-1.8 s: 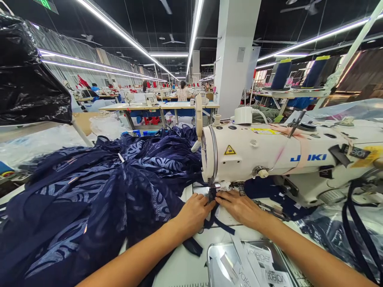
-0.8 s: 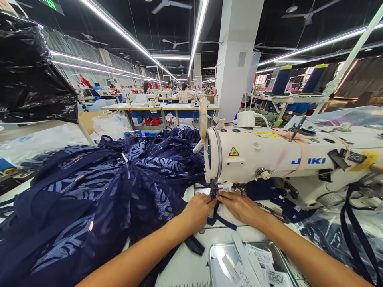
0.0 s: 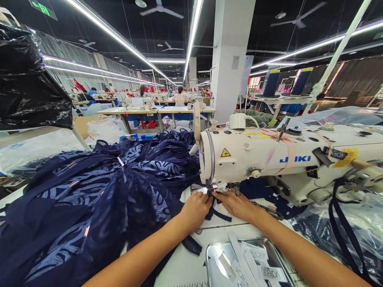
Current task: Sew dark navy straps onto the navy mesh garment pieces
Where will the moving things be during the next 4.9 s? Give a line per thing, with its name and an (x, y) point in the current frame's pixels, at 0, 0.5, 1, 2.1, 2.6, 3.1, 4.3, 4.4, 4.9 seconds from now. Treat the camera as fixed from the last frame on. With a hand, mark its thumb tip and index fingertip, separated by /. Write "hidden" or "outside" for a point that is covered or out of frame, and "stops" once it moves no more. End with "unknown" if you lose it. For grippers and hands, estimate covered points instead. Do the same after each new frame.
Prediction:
left hand: (206, 205)/(211, 200) (196, 210)/(198, 210) (202, 203)/(205, 195) (205, 205)/(208, 205) (204, 204)/(209, 205) (201, 206)/(208, 200) (201, 198)/(204, 192) (201, 197)/(204, 191) (203, 195)/(204, 191)
right hand: (223, 199)/(210, 193) (219, 207)/(213, 200) (217, 206)/(209, 201) (222, 207)/(212, 206) (220, 206)/(212, 205) (217, 208)/(211, 201) (228, 207)/(224, 214) (228, 208)/(224, 215) (225, 209)/(220, 214)

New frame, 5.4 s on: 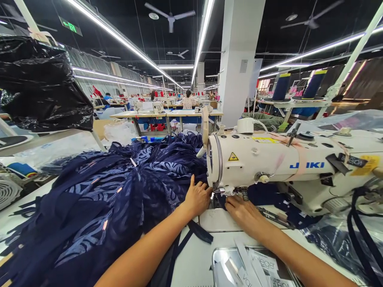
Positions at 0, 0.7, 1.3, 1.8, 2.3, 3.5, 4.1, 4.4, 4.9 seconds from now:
navy mesh garment piece with strap: (218, 199) (226, 197) (228, 194) (230, 196) (230, 196) (230, 196) (230, 196) (230, 196) hidden
navy mesh garment piece with strap: (200, 232) (206, 229) (226, 212) (232, 225) (219, 230) (208, 236) (210, 226) (222, 204) (219, 213)
white brand label: hidden hidden hidden (282, 274) (271, 236) (219, 222) (217, 221) (223, 201) (219, 211)
small navy fabric tab: hidden hidden hidden hidden hidden hidden hidden (252, 189) (239, 205)
left hand: (210, 195)/(209, 194) (195, 222)/(196, 227) (219, 205)/(217, 208) (222, 215)/(220, 223) (227, 217)/(217, 222) (223, 226)/(218, 228) (217, 221)/(212, 227) (218, 210)/(217, 216) (218, 219)/(212, 222)
right hand: (233, 206)/(228, 210) (234, 203)/(235, 206) (238, 203)/(236, 201) (297, 285)/(289, 278) (280, 240)/(282, 245) (221, 221)/(228, 226) (247, 211)/(244, 211) (263, 193)/(259, 195) (247, 206)/(243, 204)

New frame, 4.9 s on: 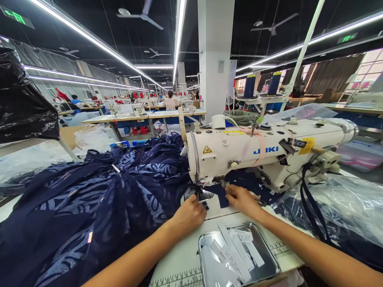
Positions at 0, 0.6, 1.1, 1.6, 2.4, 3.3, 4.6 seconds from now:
navy mesh garment piece with strap: (200, 204) (199, 205) (200, 204) (204, 207) (208, 209) (208, 208) (205, 204)
small navy fabric tab: (221, 196) (217, 198) (207, 200) (207, 206) (209, 210) (210, 209) (206, 204)
left hand: (203, 211)/(198, 215) (200, 210)/(196, 217) (198, 210)/(197, 215) (204, 213)/(200, 219) (205, 216)/(202, 222) (204, 215)/(204, 222) (202, 210)/(200, 215)
right hand: (229, 195)/(225, 195) (218, 202)/(221, 208) (210, 200)/(211, 205) (209, 203)/(205, 205) (211, 204)/(209, 208) (211, 203)/(214, 205) (210, 204)/(208, 208)

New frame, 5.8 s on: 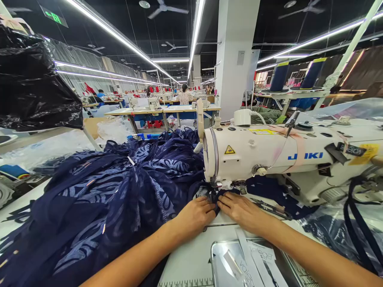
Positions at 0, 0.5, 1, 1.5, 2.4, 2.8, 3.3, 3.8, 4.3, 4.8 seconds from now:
navy mesh garment piece with strap: (215, 202) (216, 198) (215, 196) (215, 194) (208, 198) (204, 194) (213, 195) stops
small navy fabric tab: (217, 203) (218, 200) (218, 199) (219, 197) (217, 197) (214, 196) stops
left hand: (213, 217)/(213, 218) (217, 213)/(218, 212) (218, 209)/(218, 209) (218, 205)/(216, 208) (192, 197)/(201, 197) (192, 194)/(201, 186) (213, 199)/(210, 201) (208, 202)/(216, 201) (208, 207)/(216, 204) (206, 208)/(215, 203)
right hand: (227, 209)/(218, 207) (230, 199)/(216, 199) (230, 200)/(217, 197) (229, 197)/(216, 194) (227, 206)/(219, 197) (222, 206)/(215, 199) (224, 203)/(215, 200) (225, 203)/(216, 203) (226, 205)/(217, 204) (224, 206)/(216, 203)

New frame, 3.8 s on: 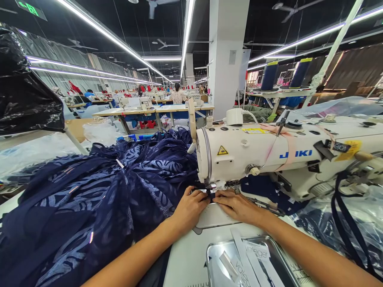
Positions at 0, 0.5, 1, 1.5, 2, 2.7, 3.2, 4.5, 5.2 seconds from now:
left hand: (204, 204)/(212, 202) (203, 210)/(211, 206) (201, 210)/(210, 205) (198, 203)/(209, 199) (198, 197)/(201, 192) (200, 195)/(204, 191) (201, 194)/(204, 190) unknown
right hand: (220, 204)/(211, 204) (221, 206)/(213, 205) (219, 207)/(212, 204) (218, 206)/(211, 198) (221, 205)/(220, 198) (227, 205)/(223, 211) (227, 206)/(221, 211) (231, 196)/(225, 200) (232, 185)/(229, 188)

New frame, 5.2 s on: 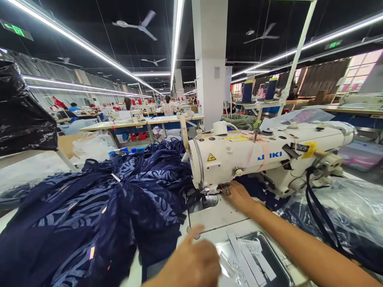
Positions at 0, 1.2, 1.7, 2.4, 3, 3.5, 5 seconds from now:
left hand: outside/(222, 284) (181, 172)/(187, 168) (186, 162)/(189, 161) (190, 166)/(188, 166) (182, 159)/(180, 162) (188, 169)/(188, 168) (155, 157)/(157, 149)
right hand: (225, 190)/(223, 193) (217, 194)/(212, 194) (218, 194)/(214, 194) (219, 194)/(216, 193) (220, 195)/(218, 194) (220, 195)/(216, 193) (218, 193)/(215, 193)

